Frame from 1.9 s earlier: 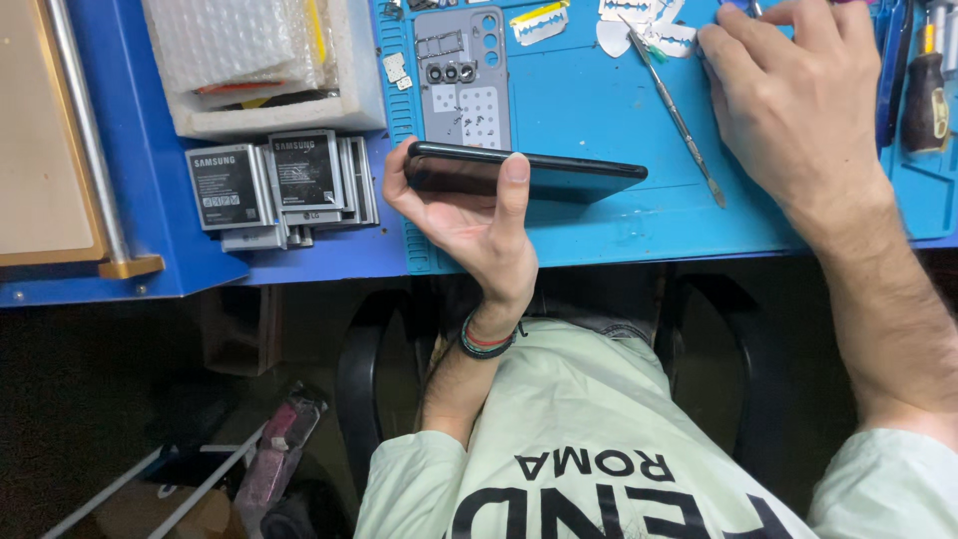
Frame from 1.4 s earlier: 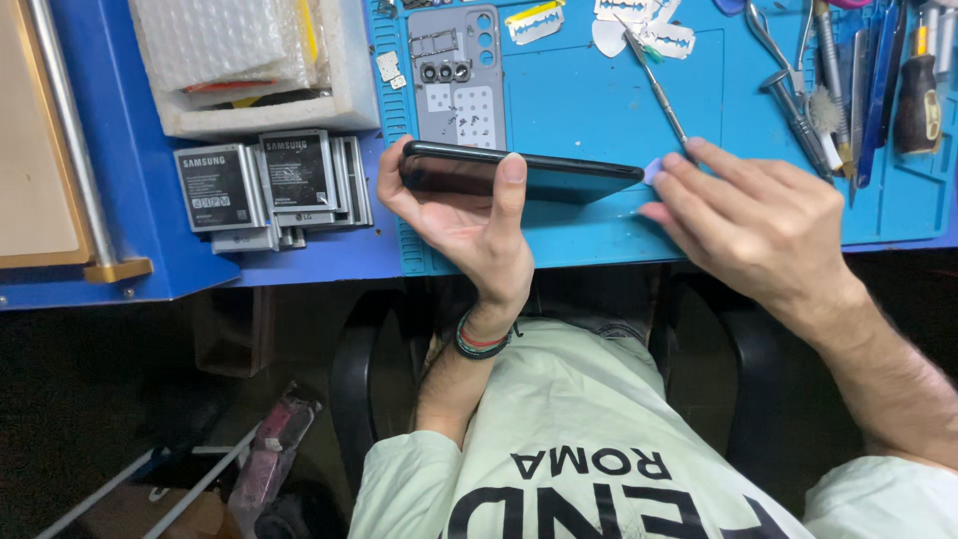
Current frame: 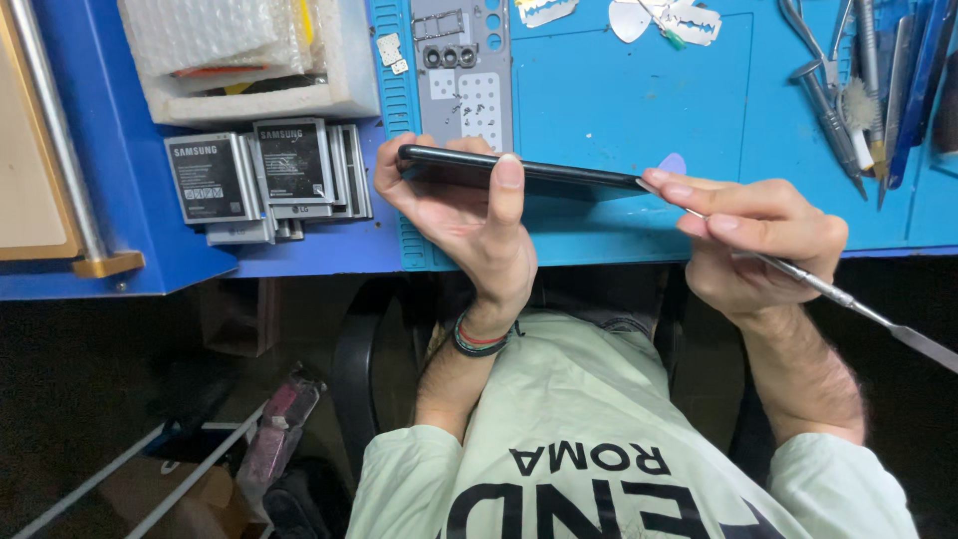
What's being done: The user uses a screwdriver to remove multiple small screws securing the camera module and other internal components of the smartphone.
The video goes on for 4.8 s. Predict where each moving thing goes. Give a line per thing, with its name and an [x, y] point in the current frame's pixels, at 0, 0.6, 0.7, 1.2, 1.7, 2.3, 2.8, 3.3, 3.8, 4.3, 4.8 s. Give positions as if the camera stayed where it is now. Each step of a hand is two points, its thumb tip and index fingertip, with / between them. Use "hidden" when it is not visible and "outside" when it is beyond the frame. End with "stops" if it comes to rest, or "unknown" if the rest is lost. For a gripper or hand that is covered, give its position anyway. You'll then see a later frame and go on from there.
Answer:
black smartphone without back cover: [527, 175] [533, 187] [540, 192] [532, 183] [530, 173] [539, 180] stops
purple plastic pry pick: [672, 166] [672, 166] [672, 166] [672, 166] [672, 166] [672, 166] [693, 162] [714, 158] [733, 165] [656, 183] [647, 189]
metal spatula pry tool: [808, 279] [805, 297] [807, 299] [703, 329] [893, 223] [782, 155] stops
left hand: [508, 164]/[409, 146] [516, 176]/[426, 160] [522, 179]/[431, 164] [517, 176]/[424, 155] [513, 165]/[416, 151] [521, 171]/[411, 155] [520, 166]/[416, 150] [518, 163]/[412, 148] [521, 163]/[415, 145] [525, 163]/[417, 148] [529, 161]/[418, 146]
right hand: [679, 216]/[702, 228] [666, 238]/[713, 249] [668, 241]/[707, 249] [655, 244]/[650, 223] [814, 191]/[805, 189] [694, 184]/[703, 157] [682, 182]/[679, 166] [696, 154]/[714, 172] [738, 158]/[696, 161] [652, 176]/[680, 180] [647, 188]/[673, 199]

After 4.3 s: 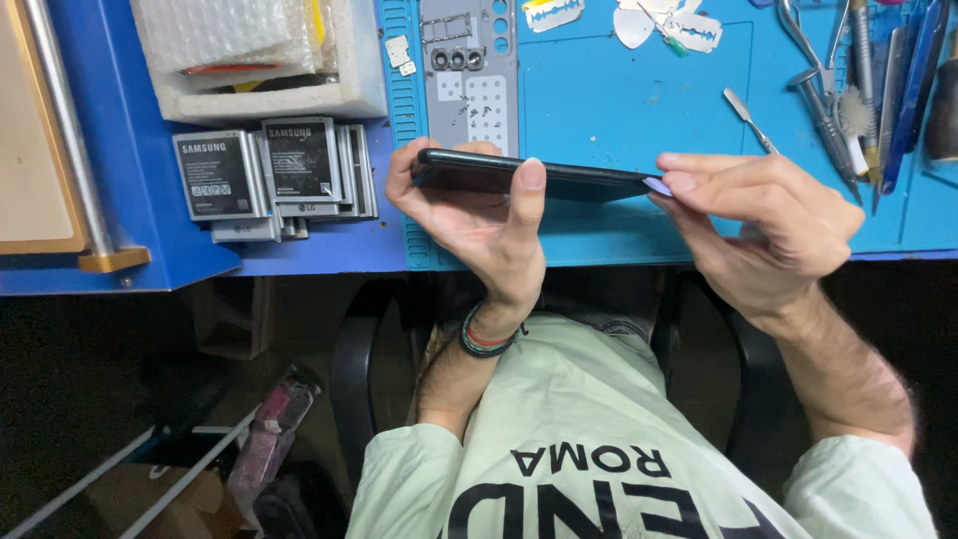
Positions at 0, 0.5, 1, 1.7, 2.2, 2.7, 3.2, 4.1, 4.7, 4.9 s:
black smartphone without back cover: [545, 178] [546, 177] [547, 178] [527, 184] [517, 189] [534, 224] [678, 233] [787, 218] [700, 184] [688, 165]
purple plastic pry pick: [659, 187] [650, 193] [651, 186] [639, 197] [619, 194] [591, 229] [763, 255] [840, 248] [773, 189] [801, 156]
left hand: [531, 166]/[424, 150] [536, 164]/[426, 148] [537, 166]/[431, 157] [548, 176]/[446, 171] [562, 185]/[455, 179] [486, 244]/[493, 206] [628, 254]/[648, 201] [782, 216]/[740, 220] [729, 156]/[689, 176] [719, 151]/[683, 152]
right hand: [654, 181]/[682, 184] [650, 192]/[675, 203] [661, 182]/[675, 201] [645, 186]/[661, 206] [624, 189]/[645, 211] [588, 211]/[615, 234] [732, 244]/[781, 264] [821, 234]/[847, 273] [749, 186]/[785, 204] [793, 121]/[816, 180]

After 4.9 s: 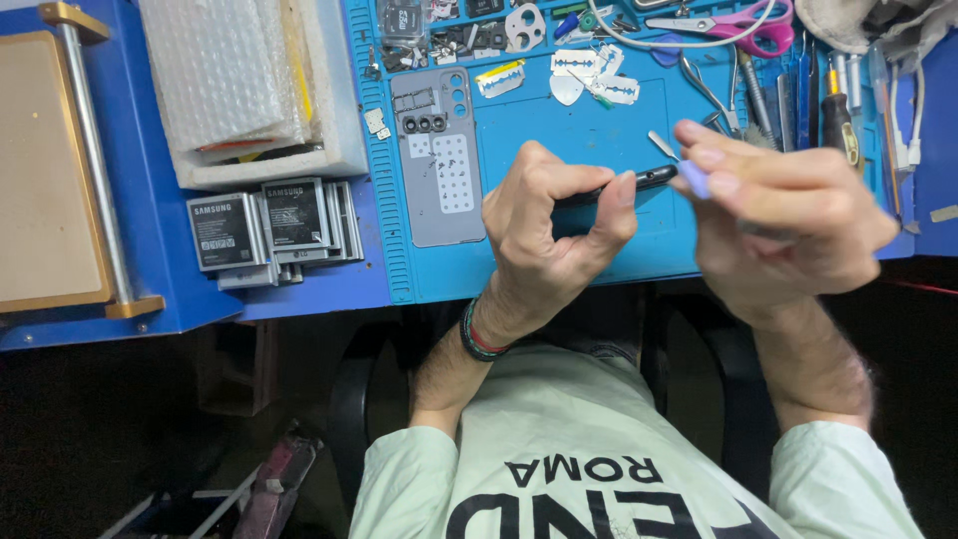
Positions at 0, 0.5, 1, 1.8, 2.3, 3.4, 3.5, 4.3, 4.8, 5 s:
black smartphone without back cover: [605, 193] [605, 195] [613, 209] [614, 205] [621, 215] [625, 216] [625, 213] [639, 213] [642, 219] [638, 225]
purple plastic pry pick: [695, 180] [701, 189] [689, 199] [660, 205] [633, 207] [701, 207] [698, 205] [675, 214] [661, 230] [662, 236]
left hand: [626, 180]/[600, 183] [624, 184]/[605, 188] [628, 195]/[607, 205] [591, 190]/[625, 195] [607, 199]/[619, 213] [609, 214]/[618, 205] [610, 212]/[615, 207] [623, 206]/[633, 206] [626, 207]/[635, 209] [607, 215]/[640, 210]
right hand: [690, 153]/[713, 198] [677, 183]/[730, 194] [670, 191]/[714, 217] [700, 198]/[673, 218] [680, 230]/[653, 226] [681, 192]/[727, 219] [677, 188]/[722, 217] [712, 201]/[720, 244] [695, 239]/[677, 239] [676, 240]/[669, 243]

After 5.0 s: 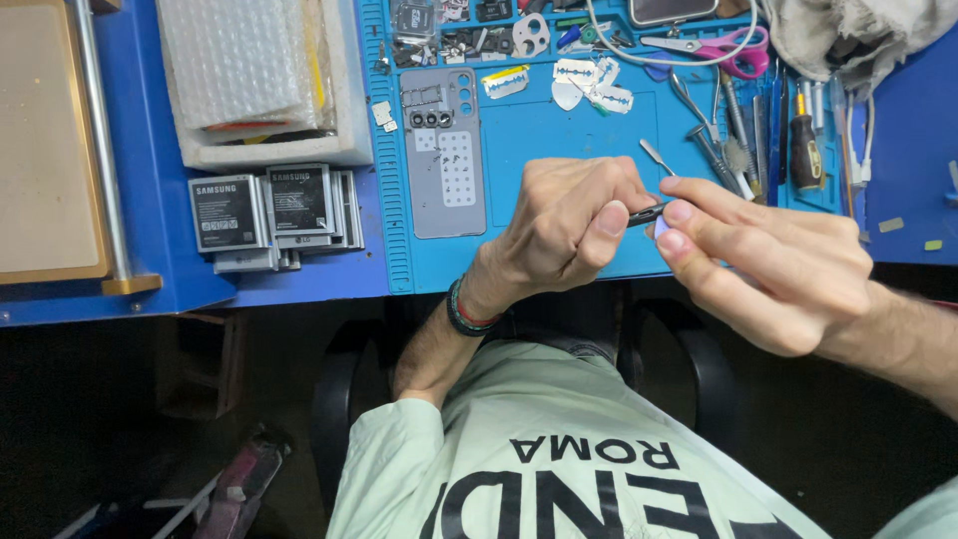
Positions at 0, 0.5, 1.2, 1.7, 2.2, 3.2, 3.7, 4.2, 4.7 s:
black smartphone without back cover: [641, 217] [646, 247] [612, 218] [595, 225] [577, 226] [570, 217] stops
purple plastic pry pick: [660, 229] [722, 235] [704, 173] [704, 161] [704, 151] stops
slim gray precision screwdriver: [720, 168] [720, 168] [720, 168] [720, 168] [723, 168] [753, 160] [731, 161] [729, 165] [711, 170]
left hand: [615, 206]/[639, 206] [638, 254]/[630, 235] [691, 235]/[696, 232] [648, 199]/[642, 228] [626, 261]/[645, 191] [635, 242]/[638, 206] [632, 241]/[636, 207] [632, 242]/[636, 209] [626, 239]/[630, 202]
right hand: [672, 233]/[667, 235] [714, 235]/[747, 239] [720, 174]/[710, 173] [727, 136]/[734, 131] [707, 171]/[714, 153] [703, 170]/[787, 172] [691, 177]/[765, 176] [687, 177]/[763, 174] [670, 174]/[713, 172]

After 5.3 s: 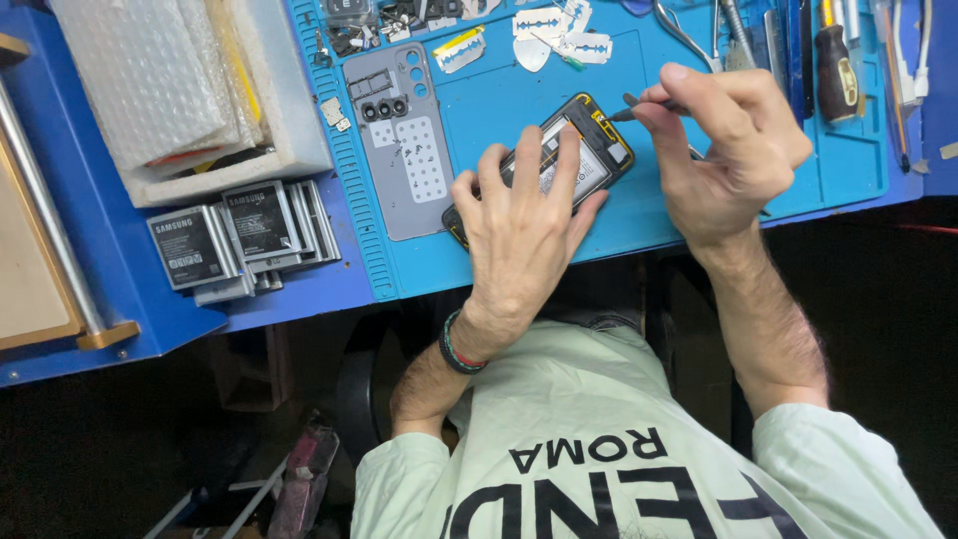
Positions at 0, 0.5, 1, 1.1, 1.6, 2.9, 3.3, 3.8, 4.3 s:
slim gray precision screwdriver: [659, 106] [652, 95] [644, 87] [649, 89] [652, 100] [633, 92] [629, 80] [628, 81] [619, 77]
left hand: [600, 189]/[570, 130] [601, 189]/[572, 129] [601, 189]/[573, 127] [602, 191]/[573, 126] [604, 188]/[588, 158] [572, 205]/[577, 236] [581, 212]/[576, 220] [588, 228]/[577, 230] [519, 313]/[520, 314]
right hand: [645, 88]/[675, 70] [627, 73]/[651, 57] [643, 62]/[655, 37] [654, 68]/[653, 41] [627, 84]/[651, 58] [625, 59]/[646, 42] [643, 55]/[649, 20] [623, 54]/[643, 23] [634, 57]/[627, 17]

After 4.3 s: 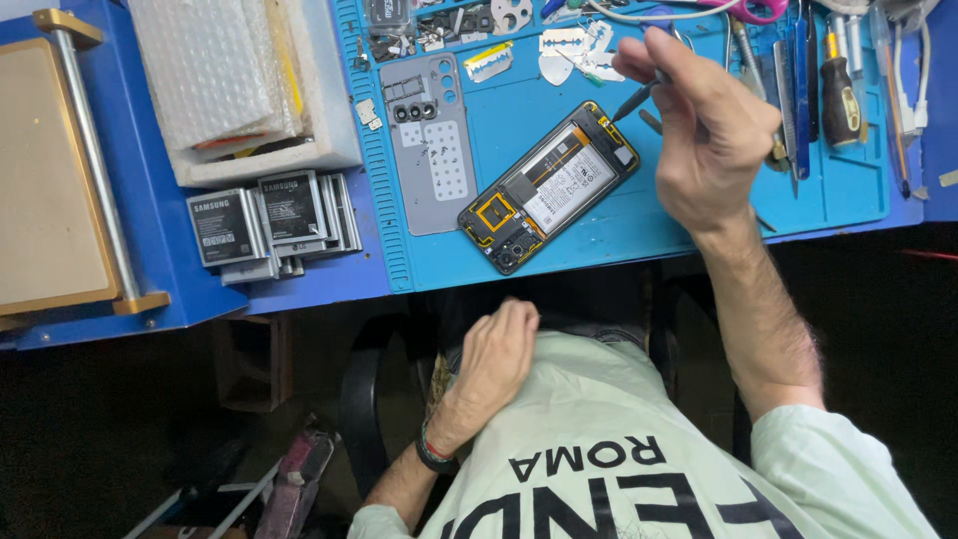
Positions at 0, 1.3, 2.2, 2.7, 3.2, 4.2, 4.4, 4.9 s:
slim gray precision screwdriver: [644, 94] [652, 96] [781, 87] [728, 166] [728, 166] hidden hidden hidden
black and yellow screwdriver: [840, 100] [840, 100] [840, 100] [840, 100] [795, 111] [676, 139] stops
left hand: [530, 320]/[531, 322] [578, 228]/[535, 168] [578, 230]/[535, 172] [579, 230]/[537, 173] [578, 231]/[536, 175] [576, 231]/[534, 176] [583, 238]/[537, 175] [577, 231]/[536, 177]
right hand: [658, 78]/[654, 42] [660, 80]/[678, 37] [774, 82]/[817, 48] [824, 101]/[885, 65] unknown

